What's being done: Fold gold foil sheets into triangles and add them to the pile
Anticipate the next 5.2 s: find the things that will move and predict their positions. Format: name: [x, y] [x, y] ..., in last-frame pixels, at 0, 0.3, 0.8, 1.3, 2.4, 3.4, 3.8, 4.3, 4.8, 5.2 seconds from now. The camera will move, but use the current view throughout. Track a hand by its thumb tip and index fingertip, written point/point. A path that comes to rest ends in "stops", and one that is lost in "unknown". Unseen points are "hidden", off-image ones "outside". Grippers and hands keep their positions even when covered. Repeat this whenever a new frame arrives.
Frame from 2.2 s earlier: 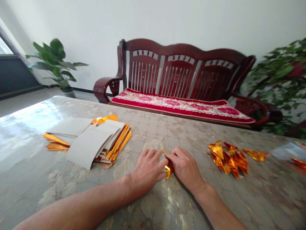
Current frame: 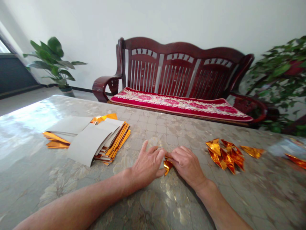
gold foil sheet: [167, 165] [167, 165] [167, 165] [167, 162] [163, 160] stops
left hand: [165, 167]/[166, 156] [165, 166]/[167, 154] [166, 167]/[167, 157] [167, 168]/[167, 157] [159, 157]/[161, 155] [166, 174]/[170, 161] [163, 170]/[169, 163] [162, 159]/[163, 161] [159, 157]/[156, 149] [157, 154]/[156, 154]
right hand: [168, 156]/[167, 157] [168, 156]/[168, 159] [169, 157]/[168, 161] [172, 159]/[169, 160] [166, 161]/[160, 160] [170, 157]/[167, 158] [172, 155]/[168, 156] [171, 153]/[167, 143] [172, 153]/[170, 151] [170, 153]/[168, 155]

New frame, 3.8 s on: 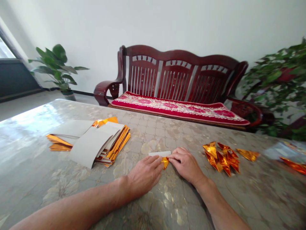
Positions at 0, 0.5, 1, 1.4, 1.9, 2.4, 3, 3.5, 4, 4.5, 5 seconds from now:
gold foil sheet: [164, 160] [164, 160] [163, 160] [162, 161] [162, 162] [162, 163] [162, 164] [162, 164] [163, 166] [162, 151] [160, 162]
left hand: [161, 172]/[167, 165] [160, 161]/[162, 164] [157, 159]/[155, 152] [155, 156]/[155, 156] [156, 156]/[154, 159] [158, 158]/[155, 160] [156, 161]/[155, 164] [158, 160]/[156, 155] [155, 162]/[156, 160] [164, 166]/[161, 169] [159, 149]/[158, 141]
right hand: [170, 158]/[166, 158] [169, 155]/[165, 146] [171, 156]/[168, 154] [169, 156]/[166, 157] [169, 156]/[166, 158] [166, 157]/[166, 160] [169, 160]/[165, 162] [168, 159]/[170, 160] [167, 160]/[169, 163] [162, 154]/[167, 165] [164, 159]/[167, 168]

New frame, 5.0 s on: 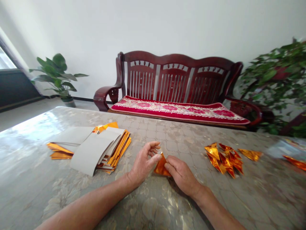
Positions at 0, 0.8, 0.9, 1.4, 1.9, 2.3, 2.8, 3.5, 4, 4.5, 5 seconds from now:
gold foil sheet: [162, 166] [161, 165] [162, 165] [162, 157] [165, 161] [163, 165] [162, 166] [162, 169] [162, 170] [162, 170] [162, 167]
left hand: [160, 154]/[159, 145] [161, 158]/[161, 157] [162, 162]/[164, 160] [160, 152]/[156, 155] [164, 158]/[166, 156] [162, 157]/[163, 161] [163, 158]/[163, 164] [165, 159]/[165, 164] [167, 159]/[166, 165] [163, 159]/[165, 163] [164, 156]/[165, 162]
right hand: [165, 163]/[169, 172] [165, 162]/[168, 169] [166, 162]/[168, 168] [168, 156]/[168, 154] [166, 154]/[169, 161] [166, 157]/[165, 153] [166, 158]/[166, 159] [172, 150]/[169, 154] [169, 156]/[167, 158] [165, 156]/[166, 158] [167, 154]/[169, 158]

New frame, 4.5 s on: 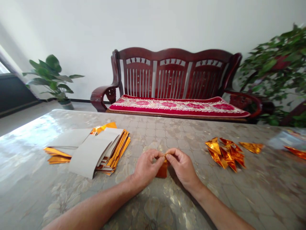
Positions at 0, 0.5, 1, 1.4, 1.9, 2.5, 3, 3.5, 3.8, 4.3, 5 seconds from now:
gold foil sheet: [163, 169] [162, 165] [168, 159] [168, 158] [162, 157] [161, 159] stops
left hand: [163, 157]/[165, 161] [164, 154]/[165, 160] [161, 159]/[168, 158] [161, 159]/[163, 160] [153, 153]/[155, 155] [153, 154]/[159, 155] [152, 154]/[159, 155] [154, 156]/[158, 158] [153, 157]/[160, 158] [152, 158]/[163, 159] [155, 157]/[156, 161]
right hand: [166, 154]/[166, 156] [167, 152]/[169, 156] [174, 147]/[175, 151] [174, 147]/[175, 151] [173, 156]/[168, 156] [174, 157]/[165, 157] [175, 158]/[165, 158] [175, 158]/[168, 159] [175, 158]/[167, 160] [175, 158]/[168, 162] [170, 162]/[163, 161]

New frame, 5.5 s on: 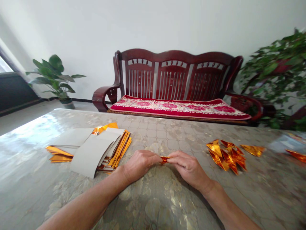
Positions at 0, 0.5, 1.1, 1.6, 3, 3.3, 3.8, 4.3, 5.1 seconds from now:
left hand: [158, 163]/[163, 164] [155, 161]/[163, 163] [157, 159]/[160, 157] [159, 159]/[162, 161] [157, 162]/[157, 166] [156, 163]/[158, 166] [158, 164]/[159, 166] [160, 168]/[160, 169] [155, 158]/[155, 159]
right hand: [173, 162]/[165, 162] [172, 162]/[163, 163] [172, 162]/[162, 161] [171, 162]/[162, 163] [168, 163]/[162, 163] [168, 163]/[162, 162] [167, 162]/[161, 164] [168, 165]/[165, 172] [161, 157]/[156, 158]

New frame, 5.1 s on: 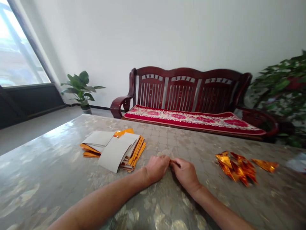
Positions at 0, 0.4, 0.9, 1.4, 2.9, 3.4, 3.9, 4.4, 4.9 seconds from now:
gold foil sheet: [171, 163] [163, 160] [163, 160] [163, 156] [163, 158] stops
left hand: [167, 162]/[168, 164] [160, 159]/[160, 161] [157, 162]/[160, 164] [160, 155]/[157, 160] [158, 158]/[160, 161] [159, 158]/[163, 159] [159, 159]/[162, 160] [159, 158]/[163, 158] [160, 159]/[165, 159]
right hand: [173, 162]/[169, 162] [165, 159]/[160, 157] [165, 160]/[160, 160] [167, 157]/[163, 154] [170, 160]/[166, 162] [171, 159]/[167, 160] [171, 160]/[166, 161] [171, 160]/[165, 159] [170, 161]/[163, 160]

